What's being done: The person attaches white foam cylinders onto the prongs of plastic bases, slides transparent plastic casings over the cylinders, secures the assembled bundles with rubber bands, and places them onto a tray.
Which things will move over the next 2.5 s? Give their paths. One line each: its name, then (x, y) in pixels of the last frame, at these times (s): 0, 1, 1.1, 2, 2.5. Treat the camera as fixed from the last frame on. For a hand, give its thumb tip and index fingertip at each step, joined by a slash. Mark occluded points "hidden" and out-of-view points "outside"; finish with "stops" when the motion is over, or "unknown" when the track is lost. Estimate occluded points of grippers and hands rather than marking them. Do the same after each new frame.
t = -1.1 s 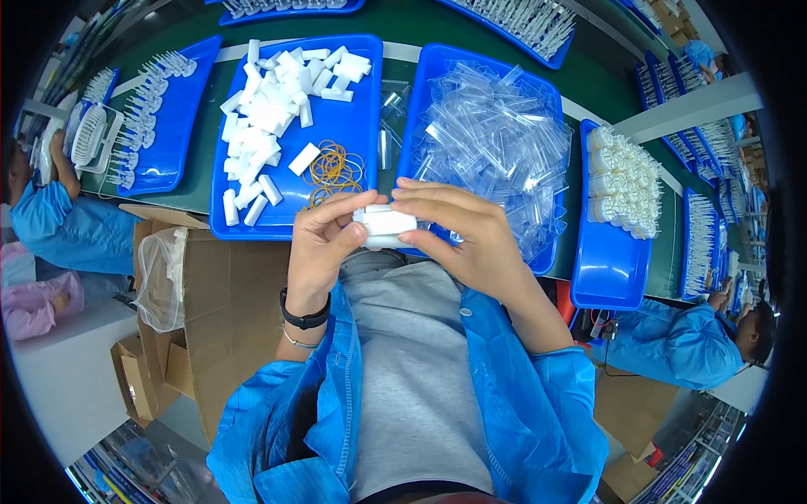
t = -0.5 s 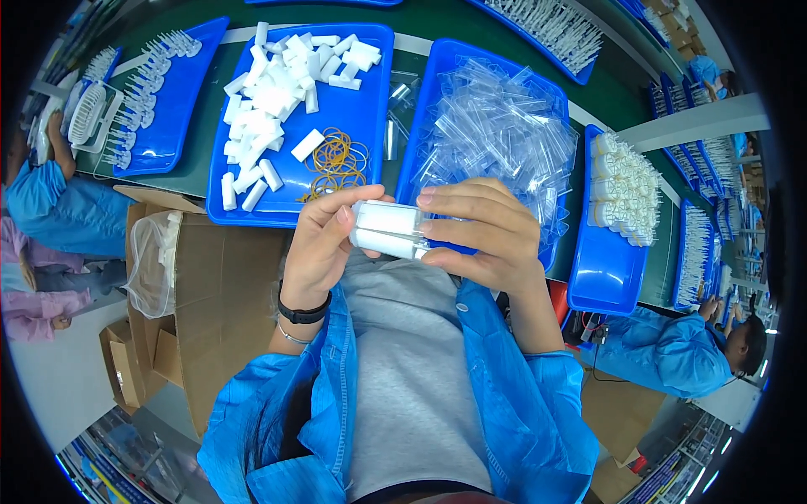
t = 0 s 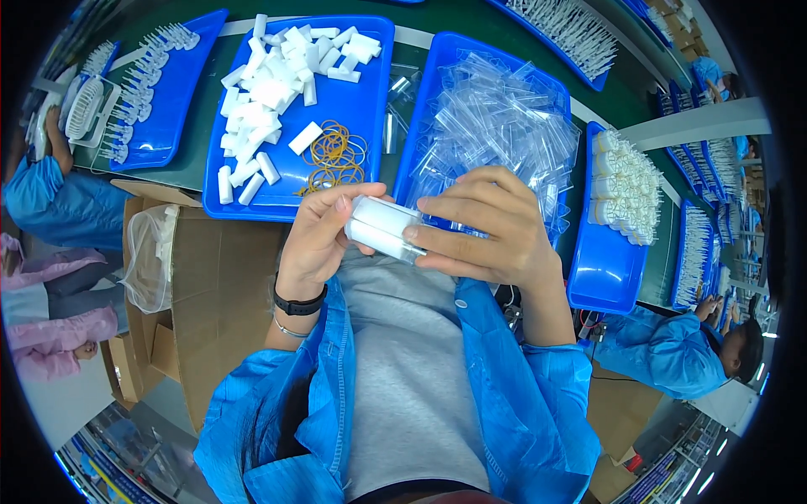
bundle of white foam cylinders in clear casings: (385, 229) (396, 196) (396, 200) (397, 213) (398, 213)
left hand: (342, 196)/(380, 187) (381, 221)/(387, 172) (380, 218)/(388, 173) (393, 224)/(392, 189) (399, 225)/(396, 197)
right hand: (425, 259)/(419, 237) (477, 144)/(479, 104) (476, 137)/(474, 105) (459, 214)/(447, 194) (445, 211)/(432, 189)

